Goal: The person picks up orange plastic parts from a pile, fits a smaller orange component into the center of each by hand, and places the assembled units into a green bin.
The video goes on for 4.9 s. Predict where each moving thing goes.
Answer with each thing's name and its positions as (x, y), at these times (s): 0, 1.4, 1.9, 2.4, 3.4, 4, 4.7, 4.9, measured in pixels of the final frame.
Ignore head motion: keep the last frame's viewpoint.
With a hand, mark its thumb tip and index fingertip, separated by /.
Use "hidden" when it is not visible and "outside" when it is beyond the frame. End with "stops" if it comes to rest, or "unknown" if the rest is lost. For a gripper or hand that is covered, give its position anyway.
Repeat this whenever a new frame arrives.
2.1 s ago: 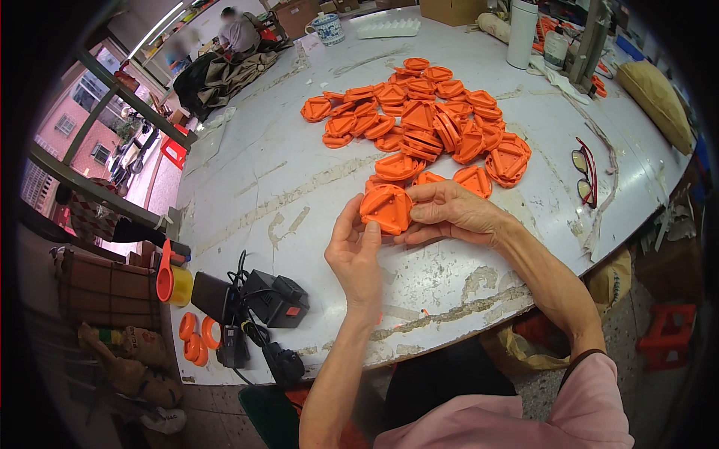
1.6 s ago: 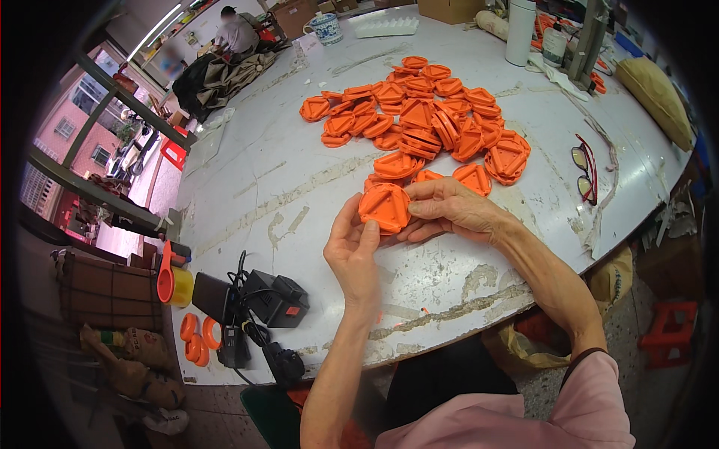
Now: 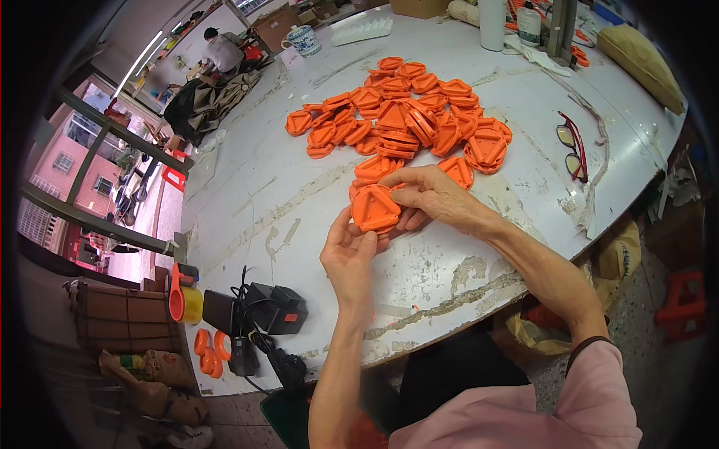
orange plastic disc with triangle: (375, 209) (381, 213) (380, 211) (377, 212) (383, 263) (361, 424) hidden hidden
left hand: (373, 231)/(357, 205) (386, 234)/(360, 202) (385, 232)/(361, 204) (384, 232)/(358, 203) (394, 262)/(371, 232) (362, 419)/(352, 419) (379, 409)/(370, 397) (389, 370)/(382, 355)
right hand: (394, 194)/(380, 189) (401, 194)/(382, 189) (400, 195)/(384, 186) (399, 201)/(384, 190) (410, 217)/(395, 207) (423, 199)/(413, 185) (379, 177)/(364, 161) (399, 181)/(386, 171)

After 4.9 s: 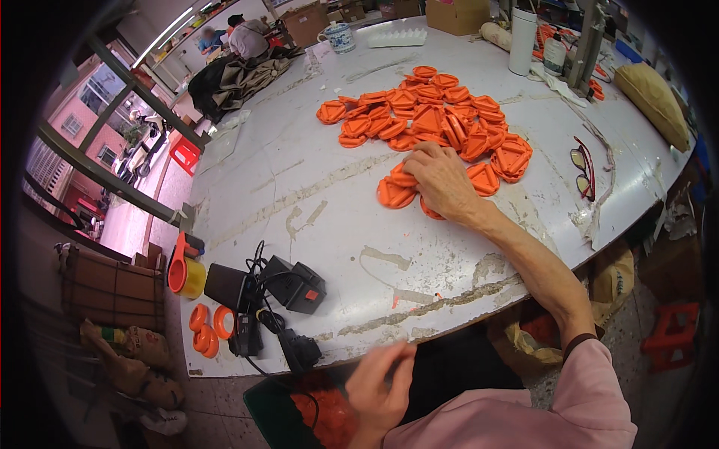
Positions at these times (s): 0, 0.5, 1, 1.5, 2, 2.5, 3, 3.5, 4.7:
orange plastic disc with triangle: (404, 175) (393, 202) (384, 202) (391, 202) (391, 203) (395, 204) (396, 203) (398, 203) (387, 204)
left hand: (405, 357)/(403, 339) (378, 208)/(376, 198) (372, 217)/(364, 194) (380, 219)/(368, 200) (387, 223)/(366, 202) (394, 224)/(369, 199) (402, 226)/(373, 199) (397, 228)/(375, 200) (381, 220)/(366, 195)
right hand: (424, 181)/(414, 169) (414, 202)/(396, 194) (410, 195)/(397, 174) (414, 192)/(397, 175) (414, 194)/(397, 175) (413, 190)/(401, 174) (416, 190)/(403, 175) (419, 187)/(402, 175) (415, 200)/(399, 183)

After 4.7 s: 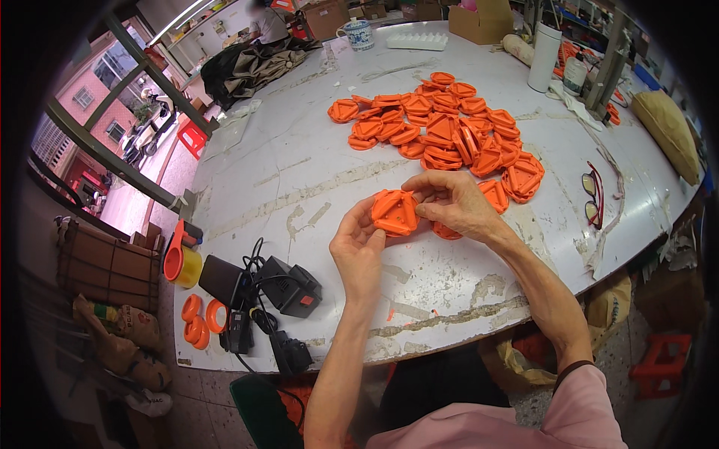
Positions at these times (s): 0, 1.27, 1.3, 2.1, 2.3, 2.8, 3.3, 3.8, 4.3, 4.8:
orange plastic disc with triangle: (394, 212) (391, 213) (391, 212) (394, 210) (394, 211) (415, 175) (536, 307) (518, 343) hidden hidden
orange plastic disc with triangle: hidden hidden hidden hidden hidden (454, 198) (454, 198) (454, 198) (454, 198) (413, 204)
left hand: (386, 227)/(373, 200) (383, 226)/(372, 198) (383, 226)/(372, 198) (394, 230)/(380, 197) (392, 230)/(381, 195) (374, 233)/(360, 201) (370, 225)/(358, 198) (367, 230)/(353, 203) (385, 233)/(375, 206) (404, 247)/(398, 213)
right hand: (423, 210)/(409, 191) (418, 215)/(408, 197) (418, 215)/(409, 197) (421, 208)/(409, 192) (419, 207)/(409, 194) (442, 172)/(430, 156) (558, 299)/(549, 284) (527, 343)/(528, 339) (471, 253)/(475, 212) (430, 247)/(429, 205)

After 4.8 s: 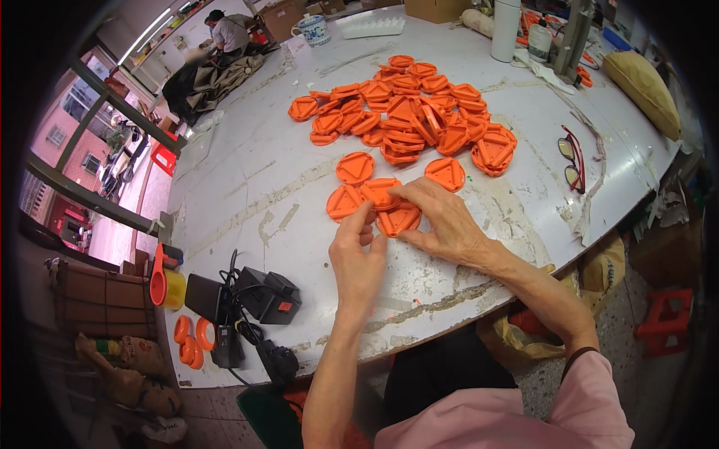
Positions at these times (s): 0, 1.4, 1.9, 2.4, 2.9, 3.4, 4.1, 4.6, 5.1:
orange plastic disc with triangle: (381, 193) (396, 183) stops
left hand: (378, 238)/(367, 204) (384, 239)/(376, 205) (382, 240)/(374, 206) (386, 242)/(383, 208) (388, 234)/(381, 210) (381, 231)/(373, 210) (391, 233)/(378, 209) (403, 238)/(387, 208) (398, 233)/(379, 202)
right hand: (404, 235)/(397, 192) (427, 216)/(410, 193) (424, 212)/(411, 200) (423, 206)/(412, 197) (423, 198)/(412, 192) (426, 216)/(408, 190) (427, 215)/(410, 189) (428, 217)/(411, 191) (426, 221)/(410, 190)

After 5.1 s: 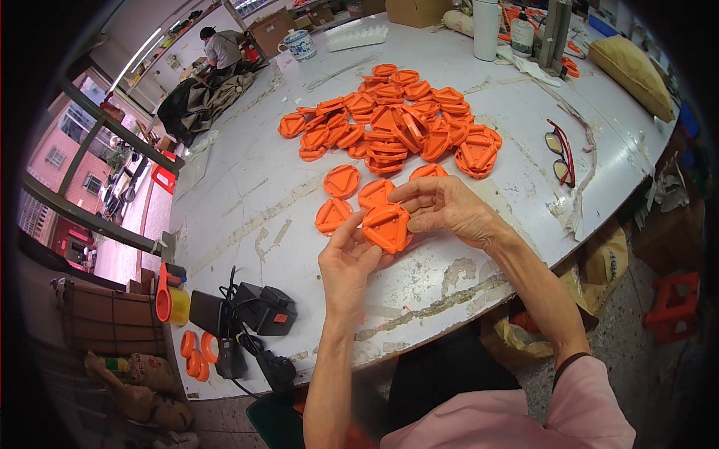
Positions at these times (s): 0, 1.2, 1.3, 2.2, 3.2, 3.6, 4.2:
orange plastic disc with triangle: (386, 228) (359, 418) (353, 423) hidden hidden hidden hidden
orange plastic disc with triangle: (334, 217) (334, 217) (334, 217) (340, 216) (352, 236) (347, 238) (349, 229)
left hand: (384, 243)/(365, 214) (363, 420)/(348, 410) (354, 424)/(340, 416) (362, 421)/(354, 409) (353, 259)/(328, 230) (353, 257)/(328, 231) (353, 249)/(323, 225)
right hand: (410, 229)/(394, 199) (414, 225)/(403, 204) (414, 224)/(404, 203) (351, 232)/(329, 208) (371, 257)/(342, 221) (368, 257)/(339, 215) (373, 221)/(355, 207)

